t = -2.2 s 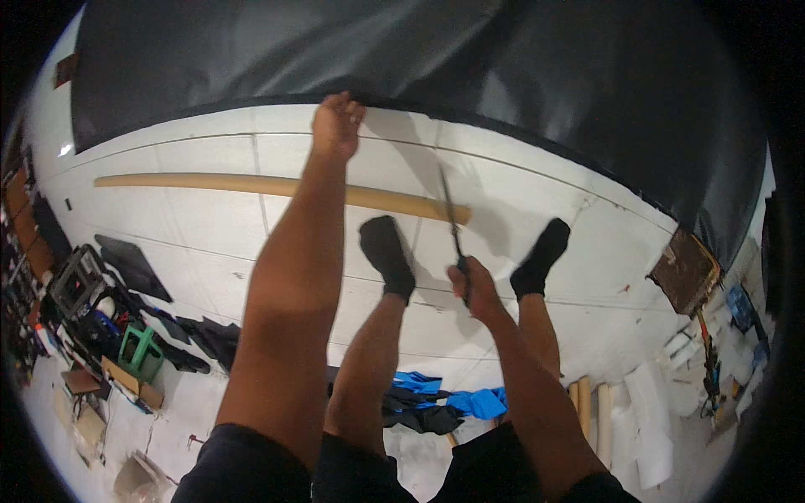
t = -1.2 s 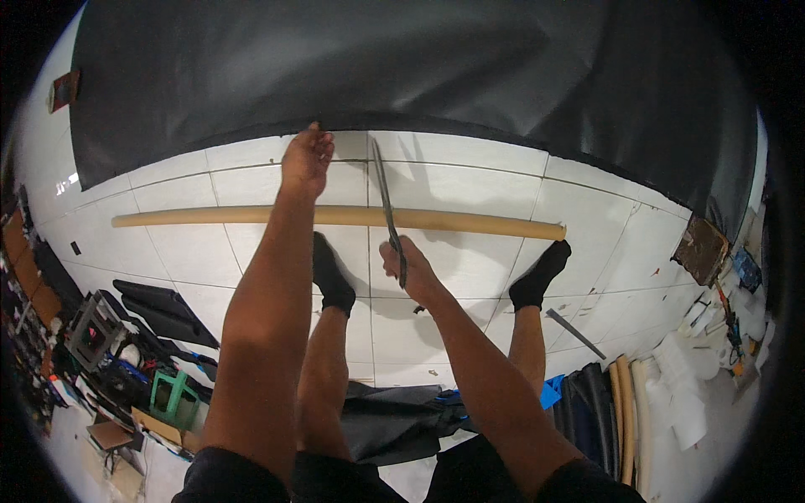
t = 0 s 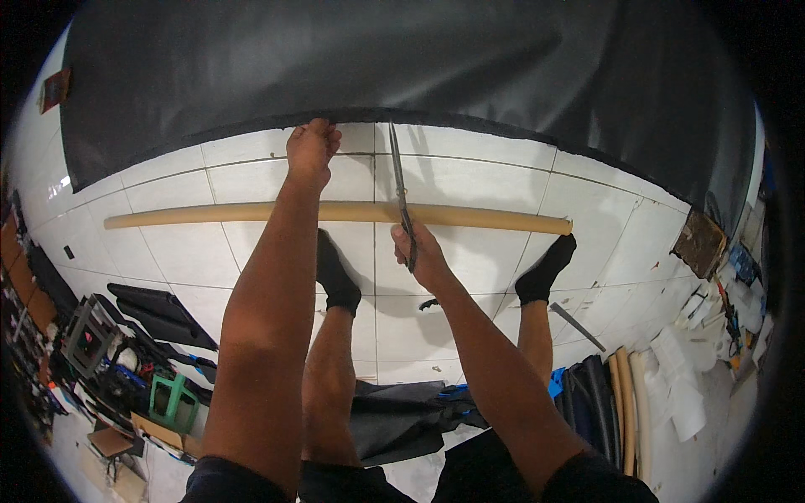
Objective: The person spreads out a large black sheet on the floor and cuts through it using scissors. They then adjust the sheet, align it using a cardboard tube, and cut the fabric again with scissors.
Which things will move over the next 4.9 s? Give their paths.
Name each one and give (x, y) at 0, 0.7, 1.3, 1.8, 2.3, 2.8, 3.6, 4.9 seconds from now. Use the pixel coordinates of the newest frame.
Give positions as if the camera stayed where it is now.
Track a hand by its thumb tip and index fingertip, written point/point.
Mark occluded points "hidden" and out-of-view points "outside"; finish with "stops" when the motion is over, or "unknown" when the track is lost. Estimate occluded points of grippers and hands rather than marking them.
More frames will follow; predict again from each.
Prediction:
large black-handled scissors: (402, 201) (399, 195) (459, 264) (512, 239) (627, 275) (642, 249) (638, 206) (601, 192)
large black leather-like sheet: (409, 55) (410, 57) (673, 100) (673, 100) (673, 100) (673, 100) (672, 116) (682, 125)
left hand: (331, 124)/(329, 126) (323, 123)/(323, 126) (364, 163)/(358, 131) (338, 267)/(327, 259) (532, 294)/(522, 282) (596, 232)/(584, 227) (610, 149)/(605, 154) (605, 153)/(596, 155)
right hand: (393, 229)/(399, 242) (386, 226)/(397, 240) (447, 297)/(460, 304) (514, 281)/(521, 280) (629, 299)/(626, 308) (652, 273)/(649, 276) (641, 225)/(635, 227) (608, 222)/(602, 224)

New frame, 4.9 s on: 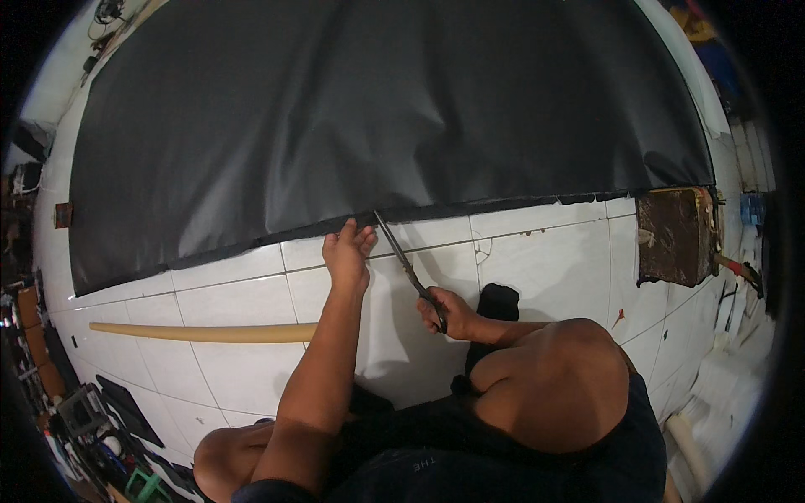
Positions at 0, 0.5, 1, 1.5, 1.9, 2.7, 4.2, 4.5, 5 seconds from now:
large black-handled scissors: (409, 269) (518, 267) (529, 255) (532, 262) (582, 277) (572, 263) stops
large black leather-like sheet: (384, 94) (425, 88) (452, 88) (452, 91) (392, 85) (264, 57) (317, 86) (381, 97) (397, 91)
left hand: (352, 220)/(348, 228) (392, 210)/(392, 214) (416, 203)/(416, 211) (414, 206)/(413, 214) (367, 215)/(370, 218) (216, 200)/(219, 211) (250, 230)/(251, 246) (251, 233)/(242, 241) (255, 230)/(240, 240)
right hand: (417, 304)/(422, 311) (507, 301)/(506, 307) (508, 288)/(507, 298) (508, 297)/(511, 310) (547, 304)/(546, 318) (582, 76)/(574, 79) (558, 169)/(565, 179) (556, 169)/(558, 181) (549, 170)/(558, 180)

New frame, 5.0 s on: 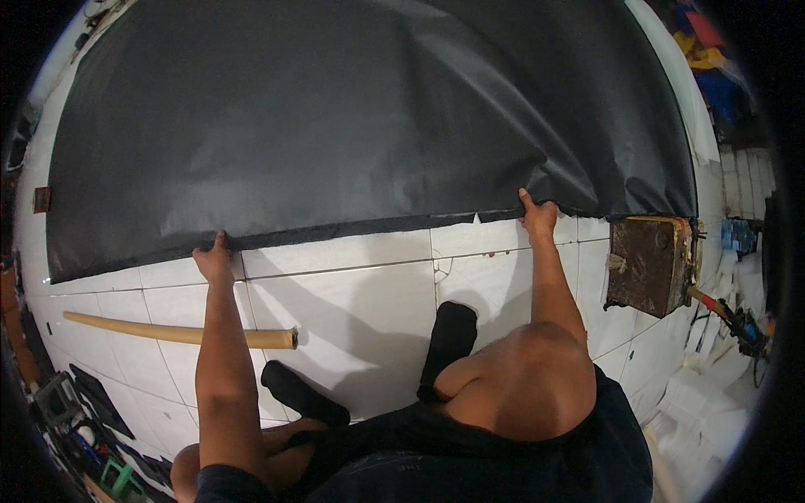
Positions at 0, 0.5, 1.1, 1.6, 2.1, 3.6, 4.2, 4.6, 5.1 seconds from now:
long cardboard tube: (170, 333) (170, 333) (170, 333) (170, 333) (170, 333) (146, 273) (190, 172) (196, 165) (181, 154)
large black leather-like sheet: (371, 98) (376, 98) (354, 100) (347, 105) (209, 78) stops
left hand: (221, 231)/(206, 239) (213, 228)/(182, 240) (216, 237)/(208, 234) (337, 228)/(315, 198) (335, 227)/(318, 200) (151, 260)/(157, 276) (212, 161)/(205, 183) (275, 207)/(241, 200) (277, 211)/(248, 204)
right hand: (522, 189)/(530, 200) (548, 159)/(548, 162) (528, 189)/(534, 191) (531, 192)/(538, 203) (443, 222)/(432, 210) (397, 250)/(398, 215) (399, 256)/(390, 221) (385, 242)/(378, 210) (318, 169)/(307, 139)

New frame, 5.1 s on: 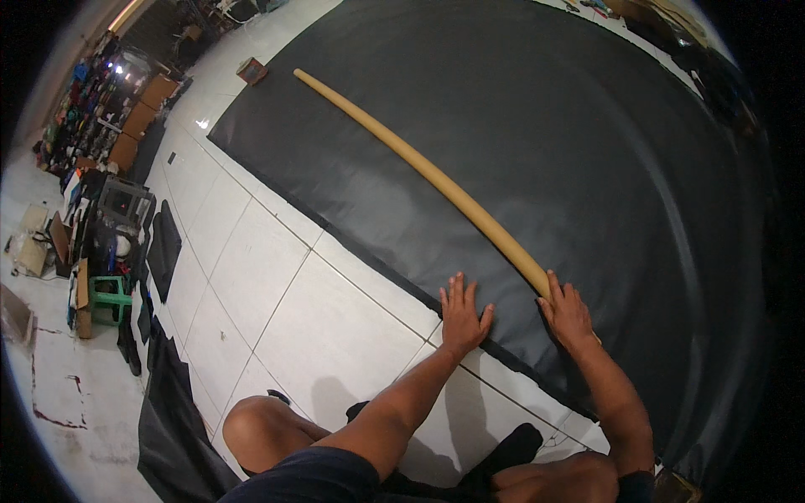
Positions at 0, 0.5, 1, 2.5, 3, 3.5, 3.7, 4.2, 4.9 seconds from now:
long cardboard tube: (448, 189) (399, 236) (551, 117) (678, 244) (702, 249) (423, 219) (389, 263) (461, 101) (372, 131)
left hand: (488, 307)/(471, 281) (483, 307)/(476, 289) (488, 311)/(471, 281) (484, 309)/(468, 278) (483, 312)/(468, 277) (442, 286)/(439, 272) (379, 256)/(371, 249) (399, 233)/(371, 220) (404, 237)/(376, 224)
right hand: (543, 305)/(552, 274) (529, 322)/(531, 290) (605, 230)/(616, 209) (637, 419)/(656, 409) (656, 369)/(673, 362) (517, 340)/(528, 307) (489, 346)/(491, 313) (539, 181)/(547, 162) (436, 193)/(440, 166)

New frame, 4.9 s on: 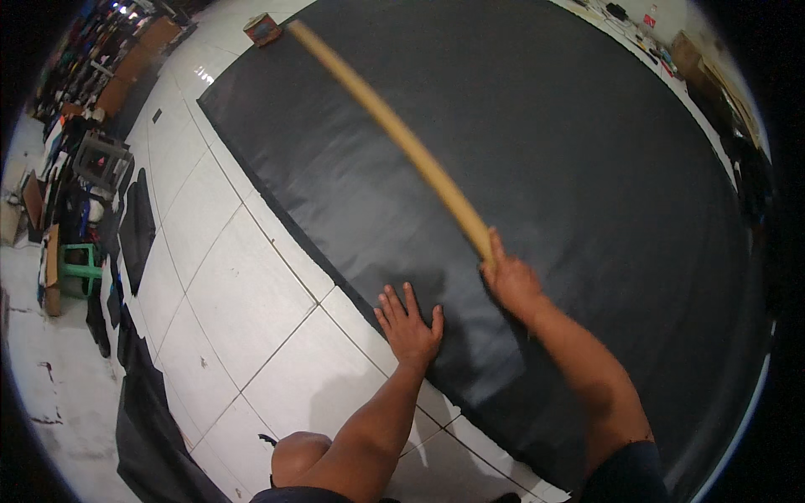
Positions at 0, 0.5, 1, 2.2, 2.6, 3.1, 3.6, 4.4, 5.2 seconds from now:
long cardboard tube: (413, 151) (314, 237) (430, 400) (376, 400) stops
large black leather-like sheet: (509, 163) (509, 163) (509, 163) (509, 163) (509, 163) (509, 163) (592, 313) (606, 214) (605, 270)
left hand: (436, 308)/(404, 285) (425, 309)/(405, 288) (406, 290)/(386, 269) (511, 448)/(530, 435) (512, 446)/(528, 439) (516, 440)/(523, 429) (442, 364)/(430, 357) (512, 330)/(498, 323) (468, 358)/(457, 359)
right hand: (485, 268)/(496, 232) (415, 339)/(421, 294) (511, 489)/(517, 463) (592, 453)/(613, 442) (584, 468)/(603, 463) (577, 498)/(574, 493) (608, 479)/(604, 478) (666, 460)/(665, 451) (609, 478)/(606, 475)

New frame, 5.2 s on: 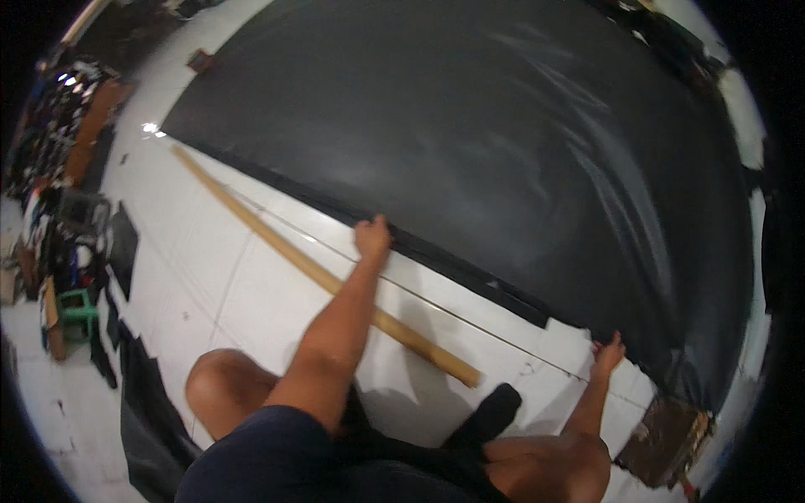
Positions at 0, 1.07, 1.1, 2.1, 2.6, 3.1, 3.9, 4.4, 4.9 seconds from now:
long cardboard tube: (314, 273) (314, 273) (314, 273) (314, 273) (314, 273) (314, 273) (340, 209) (413, 187) (431, 172)
large black leather-like sheet: (478, 119) (514, 176) (511, 175) (532, 195) (531, 196) (539, 128) stops
left hand: (373, 216)/(368, 227) (381, 230)/(359, 220) (384, 232)/(361, 219) (450, 285)/(460, 264) (457, 299)/(475, 281) (455, 301)/(467, 276) (396, 236)/(369, 232) (419, 214)/(401, 208) (412, 229)/(389, 206)
right hand: (611, 327)/(607, 328) (589, 317)/(582, 321) (581, 317)/(576, 322) (599, 292)/(613, 293) (599, 285)/(618, 276) (489, 307)/(504, 277) (520, 287)/(518, 277) (505, 309)/(518, 288) (486, 240)/(487, 212)

